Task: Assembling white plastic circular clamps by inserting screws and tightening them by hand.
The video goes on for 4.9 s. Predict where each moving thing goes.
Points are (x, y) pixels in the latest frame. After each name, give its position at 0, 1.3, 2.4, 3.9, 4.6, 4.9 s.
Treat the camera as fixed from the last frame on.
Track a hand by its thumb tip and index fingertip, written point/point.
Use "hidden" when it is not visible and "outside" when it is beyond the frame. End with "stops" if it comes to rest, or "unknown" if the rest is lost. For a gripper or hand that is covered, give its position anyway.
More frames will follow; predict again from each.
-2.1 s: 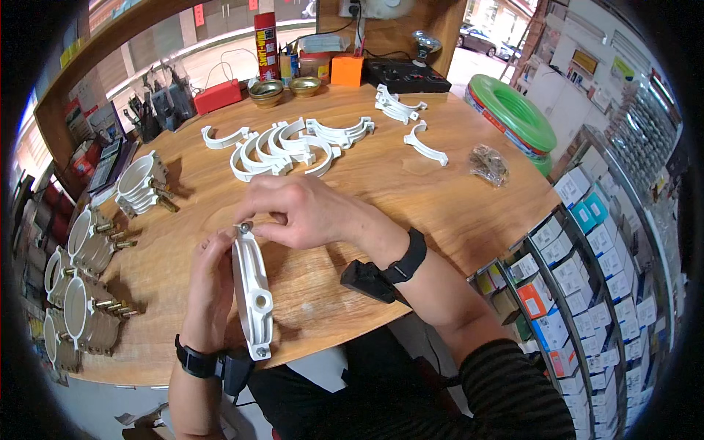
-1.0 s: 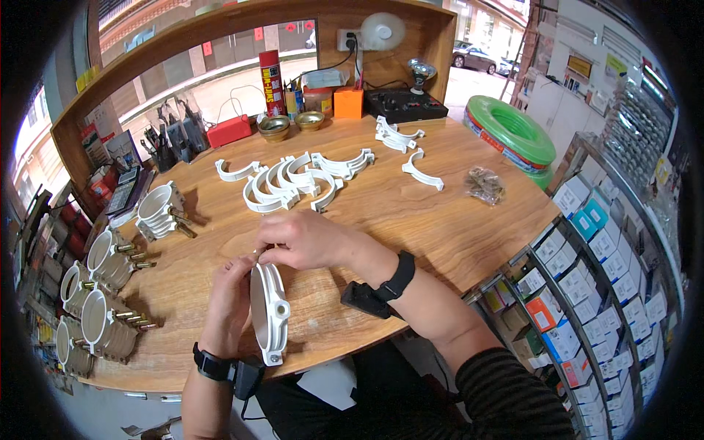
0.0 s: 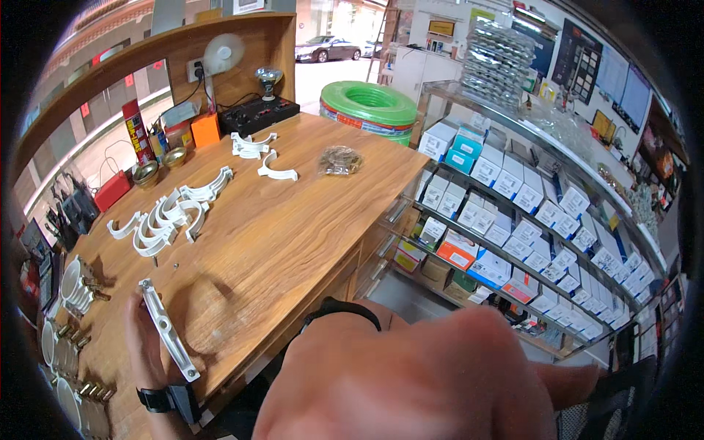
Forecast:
white plastic ring clamp: (167, 329) (183, 338) stops
small silver screw: (145, 286) (160, 289) stops
left hand: (134, 289)/(145, 289) (148, 301)/(162, 300) (152, 300)/(161, 301) stops
right hand: (394, 345)/(288, 412) (167, 294)/(160, 285) stops

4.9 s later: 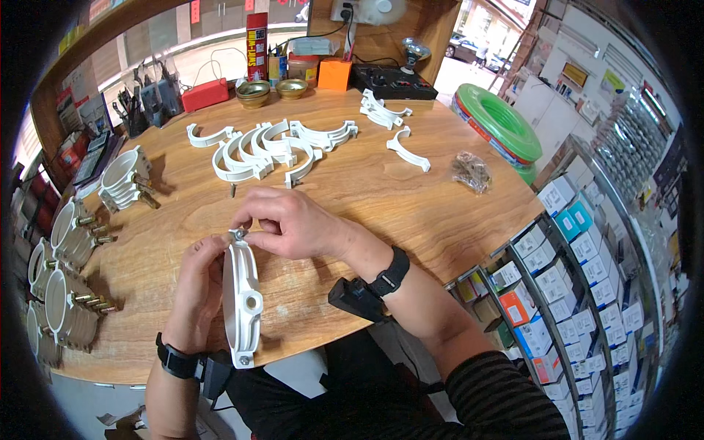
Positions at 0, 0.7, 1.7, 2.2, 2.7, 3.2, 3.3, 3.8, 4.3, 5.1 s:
white plastic ring clamp: (242, 301) (242, 303) (244, 302) (247, 301) (250, 300) (249, 300) (248, 300) (254, 297) (258, 296) (264, 291)
small silver screw: (239, 234) (239, 238) (240, 236) (240, 236) (243, 235) (244, 235) (243, 236) (249, 234) (252, 233) (255, 232)
left hand: (223, 238)/(229, 247) (221, 238)/(227, 249) (224, 238)/(233, 247) (224, 237)/(236, 244) (228, 236)/(238, 245) (228, 236)/(239, 244) (227, 236)/(238, 244) (234, 237)/(249, 242) (234, 235)/(250, 239) (242, 236)/(256, 240)
right hand: (248, 241)/(243, 227) (247, 243)/(243, 226) (248, 243)/(245, 228) (247, 241)/(246, 226) (250, 241)/(249, 230) (250, 242)/(250, 227) (248, 244)/(247, 228) (263, 236)/(259, 225) stops

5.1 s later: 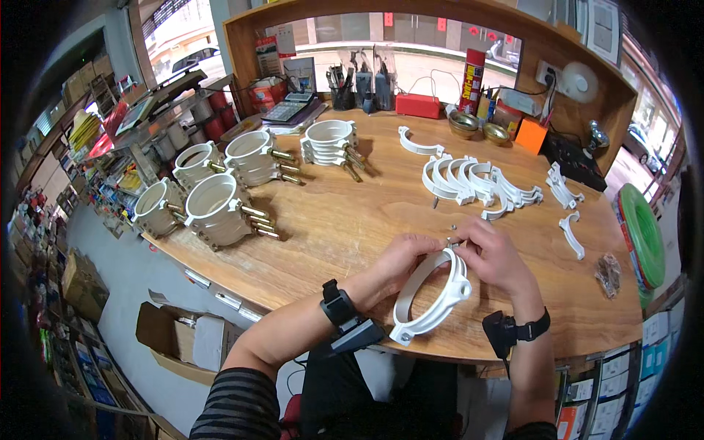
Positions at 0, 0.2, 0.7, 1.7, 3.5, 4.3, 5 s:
white plastic ring clamp: (430, 294) (433, 293) (437, 287) (407, 249) (428, 285) (428, 272) (426, 276)
brass expansion bolt: hidden hidden hidden hidden (566, 254) (442, 233) (428, 228)
small silver screw: (453, 245) (455, 245) (452, 236) (395, 196) hidden hidden hidden
left hand: (438, 243)/(445, 252) (437, 239)/(446, 250) (440, 234)/(442, 243) (385, 191)/(395, 212) (430, 231)/(434, 242) (427, 240)/(428, 222) (420, 228)/(427, 212)
right hand: (457, 252)/(460, 240) (459, 253)/(461, 241) (456, 244)/(462, 235) (539, 211)/(542, 206) (593, 260)/(586, 250) (458, 202)/(442, 212) (436, 220)/(438, 219)

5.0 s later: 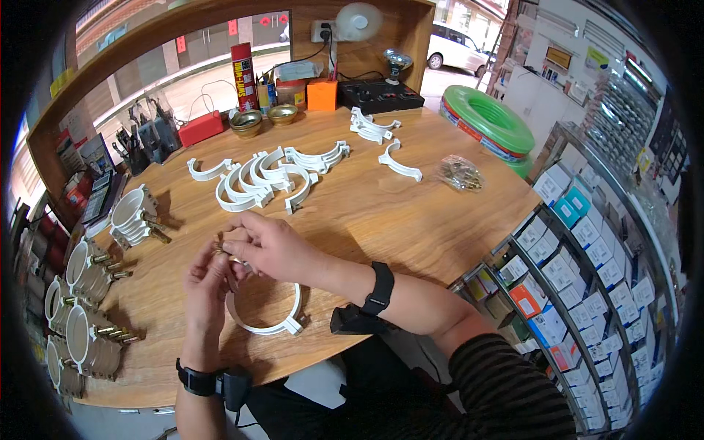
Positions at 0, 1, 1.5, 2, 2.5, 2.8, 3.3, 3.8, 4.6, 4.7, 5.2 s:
left hand: (228, 259)/(228, 239) (202, 250)/(215, 240) (205, 254)/(219, 242) (210, 255)/(223, 244) (207, 253)/(219, 243) (207, 252)/(220, 245) (212, 254)/(224, 252) stops
right hand: (227, 249)/(233, 243) (243, 256)/(248, 249) (248, 248)/(250, 243) (247, 250)/(250, 241) (247, 255)/(250, 246) (245, 251)/(252, 246) (248, 249)/(254, 236) (247, 249)/(249, 233) (251, 253)/(260, 241) stops

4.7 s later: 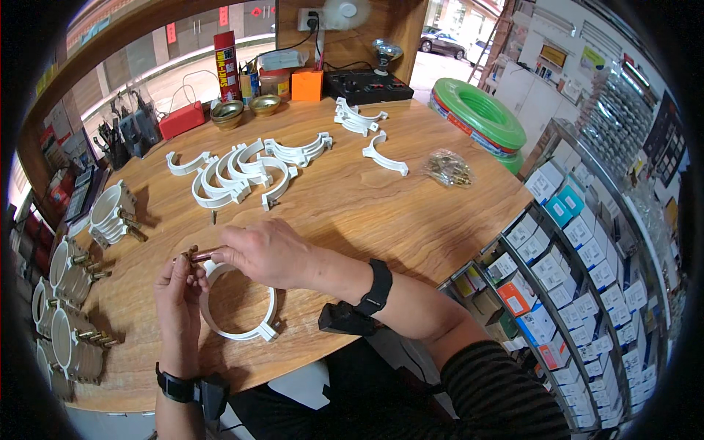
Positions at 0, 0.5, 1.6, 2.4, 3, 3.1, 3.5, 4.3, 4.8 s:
white plastic ring clamp: (239, 299) (239, 299) (239, 299) (239, 299) (242, 299) (234, 298) (190, 283) (147, 269) (136, 287)
brass expansion bolt: (205, 254) (204, 253) (212, 248) (212, 256) (254, 237) (244, 242) (192, 252) (218, 224) (201, 256)
left hand: (178, 256)/(193, 255) (183, 258)/(195, 260) (195, 254)/(204, 239) (198, 256)/(208, 246) (223, 267)/(243, 267) (225, 267)/(241, 265) (207, 261)/(221, 259) (190, 256)/(181, 237) (185, 272)/(180, 255)
right hand: (217, 256)/(231, 247) (219, 258)/(233, 244) (226, 253)/(233, 250) (229, 264)/(236, 263) (262, 236)/(274, 243) (253, 239)/(262, 247) (205, 248)/(216, 256) (237, 228)/(233, 221) (223, 258)/(223, 244)

